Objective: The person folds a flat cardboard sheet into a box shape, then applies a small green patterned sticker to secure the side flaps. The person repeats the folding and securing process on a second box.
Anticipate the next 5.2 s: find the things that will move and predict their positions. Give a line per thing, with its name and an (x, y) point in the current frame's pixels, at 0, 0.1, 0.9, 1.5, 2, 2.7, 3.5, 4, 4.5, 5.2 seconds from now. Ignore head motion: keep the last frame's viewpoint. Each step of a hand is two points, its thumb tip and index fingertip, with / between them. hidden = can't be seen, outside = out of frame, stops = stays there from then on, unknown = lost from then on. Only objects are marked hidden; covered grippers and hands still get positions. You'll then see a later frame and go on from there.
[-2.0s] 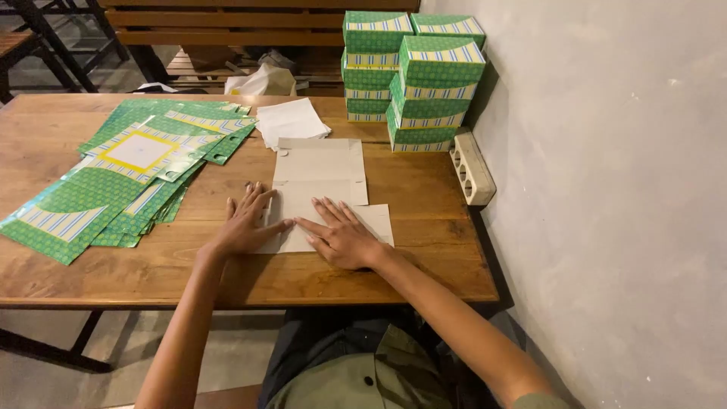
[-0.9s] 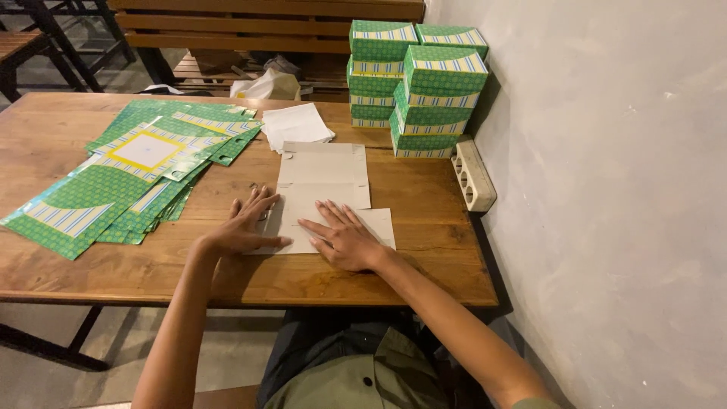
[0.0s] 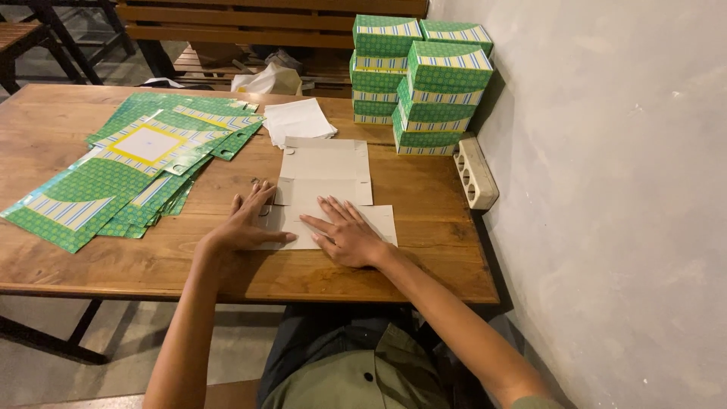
green patterned cardboard box blank: (325, 198) (324, 198) (325, 198) (330, 200) (327, 208) (332, 214) (339, 219) (354, 223) (376, 223) (340, 227)
left hand: (292, 241)/(275, 189) (293, 249)/(275, 189) (293, 221)/(276, 189) (337, 262)/(302, 203) (281, 254)/(284, 216) (302, 247)/(324, 232) (316, 254)/(317, 238) (384, 292)/(380, 283) (347, 246)/(343, 221) (317, 189)/(309, 158)
right hand: (313, 237)/(301, 219) (313, 236)/(301, 219) (314, 233)/(305, 212) (343, 224)/(344, 194) (399, 245)/(395, 238) (379, 221)/(365, 225) (425, 216)/(424, 187) (418, 247)/(454, 217) (461, 209)/(464, 179) (360, 249)/(356, 228)

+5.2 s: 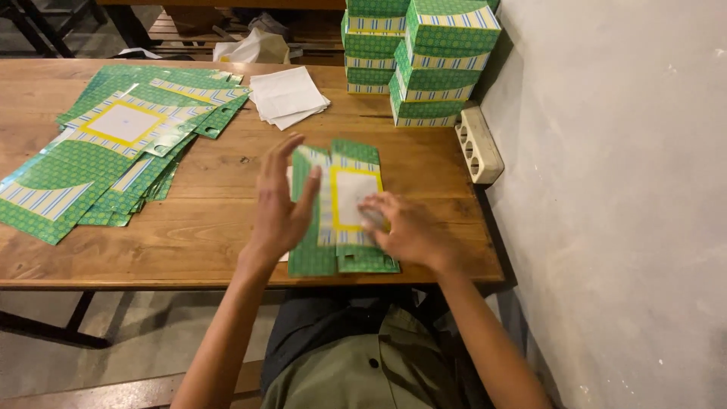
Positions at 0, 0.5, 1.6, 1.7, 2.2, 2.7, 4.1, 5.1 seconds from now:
green patterned cardboard box blank: (341, 210) (333, 216) (329, 218) (328, 219) (325, 219) (326, 215) (329, 216) (321, 225)
left hand: (314, 170)/(303, 136) (365, 232)/(355, 199) (366, 231)/(366, 203) (366, 232)/(365, 204) (362, 233)/(361, 207) (361, 228)/(359, 202) (343, 213)/(343, 190) (281, 290)/(250, 275)
right hand: (362, 232)/(357, 210) (382, 237)/(388, 207) (371, 183)/(393, 159) (367, 200)/(390, 170) (370, 237)/(382, 206) (367, 198)/(382, 168) (371, 181)/(389, 164) (351, 237)/(361, 199)

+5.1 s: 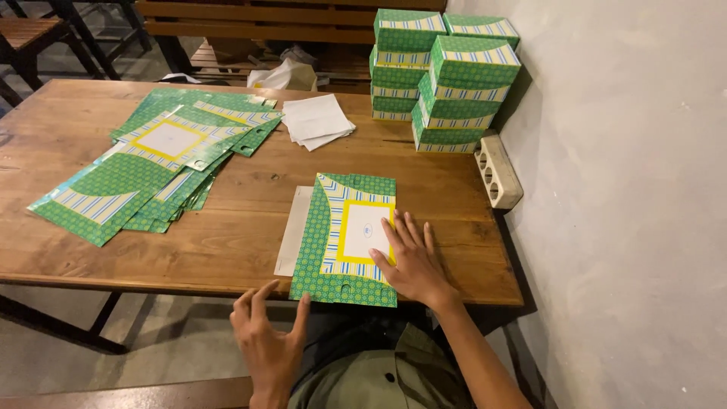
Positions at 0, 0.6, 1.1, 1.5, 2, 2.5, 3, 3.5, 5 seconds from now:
green patterned cardboard box blank: (344, 239) (350, 237) (402, 227) (410, 228) (400, 228) (391, 229) (413, 228) (422, 234) (423, 239)
left hand: (305, 299)/(277, 283) (319, 266)/(298, 249) (449, 257)/(432, 209) (388, 276)/(370, 222) (330, 274)/(299, 232) (310, 251)/(285, 205) (338, 235)/(360, 208) (381, 255)/(390, 245) (349, 244)/(329, 203)
right hand: (372, 252)/(382, 217) (389, 237)/(388, 214) (473, 217)/(458, 201) (536, 225)/(516, 209) (383, 250)/(388, 224) (361, 257)/(372, 227) (417, 230)/(406, 212) (441, 204)/(448, 183) (362, 223)/(366, 200)

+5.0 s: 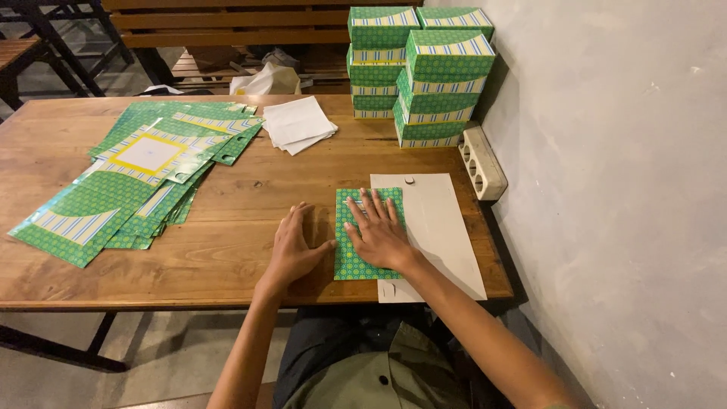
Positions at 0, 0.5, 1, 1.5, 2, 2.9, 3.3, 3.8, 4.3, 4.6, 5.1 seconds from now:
green patterned cardboard box blank: (408, 236) (407, 237) (412, 234) (415, 209) (416, 218) (407, 222) (407, 216) (402, 222) (398, 230) stops
left hand: (334, 246)/(312, 206) (335, 212)/(314, 181) (339, 204)/(317, 174) (355, 243)/(324, 202) (351, 207)/(324, 180) (341, 240)/(333, 209) (345, 226)/(329, 198) (344, 214)/(326, 187) (334, 209)/(320, 190) (356, 266)/(329, 219) (353, 269)/(348, 235)
right hand: (345, 224)/(349, 200) (346, 225)/(349, 201) (351, 220)/(353, 197) (356, 203)/(355, 177) (356, 205)/(356, 179) (350, 216)/(350, 186) (348, 219)/(348, 187) (351, 234)/(354, 207) (348, 240)/(351, 211) (359, 228)/(360, 209) (400, 211)/(397, 195)

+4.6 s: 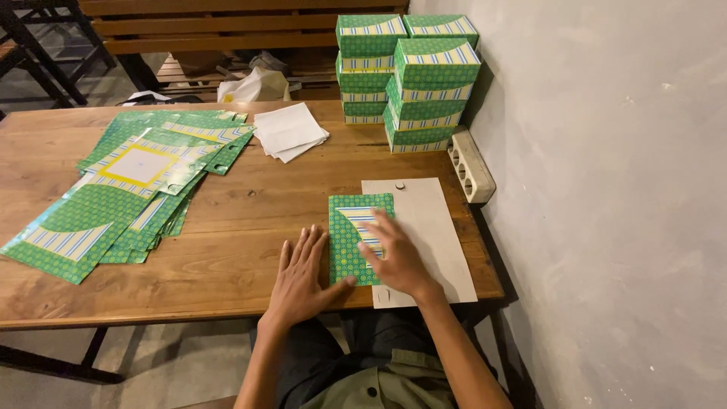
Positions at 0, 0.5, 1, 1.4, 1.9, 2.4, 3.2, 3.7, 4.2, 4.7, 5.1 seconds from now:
green patterned cardboard box blank: (398, 241) (397, 241) (379, 243) (261, 205) (317, 230) (332, 240) (302, 250) stops
left hand: (357, 281)/(329, 234) (355, 285)/(348, 250) (318, 256)/(324, 248) (209, 189)/(210, 184) (373, 249)/(381, 234) (364, 264)/(351, 230) (334, 245)/(334, 239) (360, 268)/(351, 237) stops
right hand: (359, 244)/(359, 224) (398, 225)/(394, 209) (409, 216)/(403, 203) (384, 246)/(374, 233) (416, 236)/(396, 226) (403, 273)/(395, 259) (360, 273)/(356, 245) (363, 255)/(373, 224) (354, 224)/(372, 194) (366, 218)/(378, 191) (371, 269)/(382, 228)

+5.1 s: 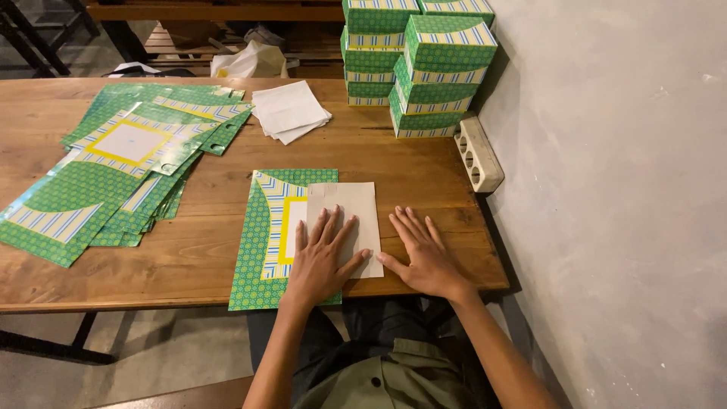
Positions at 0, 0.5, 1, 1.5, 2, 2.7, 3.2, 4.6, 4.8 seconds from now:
green patterned cardboard box blank: (308, 236) (309, 235) (309, 237) (306, 237) (307, 236) (310, 236) (314, 235) (327, 203) (327, 204)
left hand: (367, 252)/(357, 219) (368, 252)/(357, 219) (368, 252)/(357, 218) (366, 252)/(355, 220) (369, 253)/(357, 219) (356, 242)/(311, 205) (332, 246)/(320, 201) (272, 227)/(238, 198) (335, 248)/(324, 209)
right hand: (377, 257)/(389, 215) (371, 203)/(392, 173) (371, 195)/(390, 169) (373, 263)/(399, 214) (373, 220)/(397, 189) (371, 229)/(396, 191) (385, 247)/(400, 214) (432, 220)/(436, 222) (396, 238)/(403, 218)

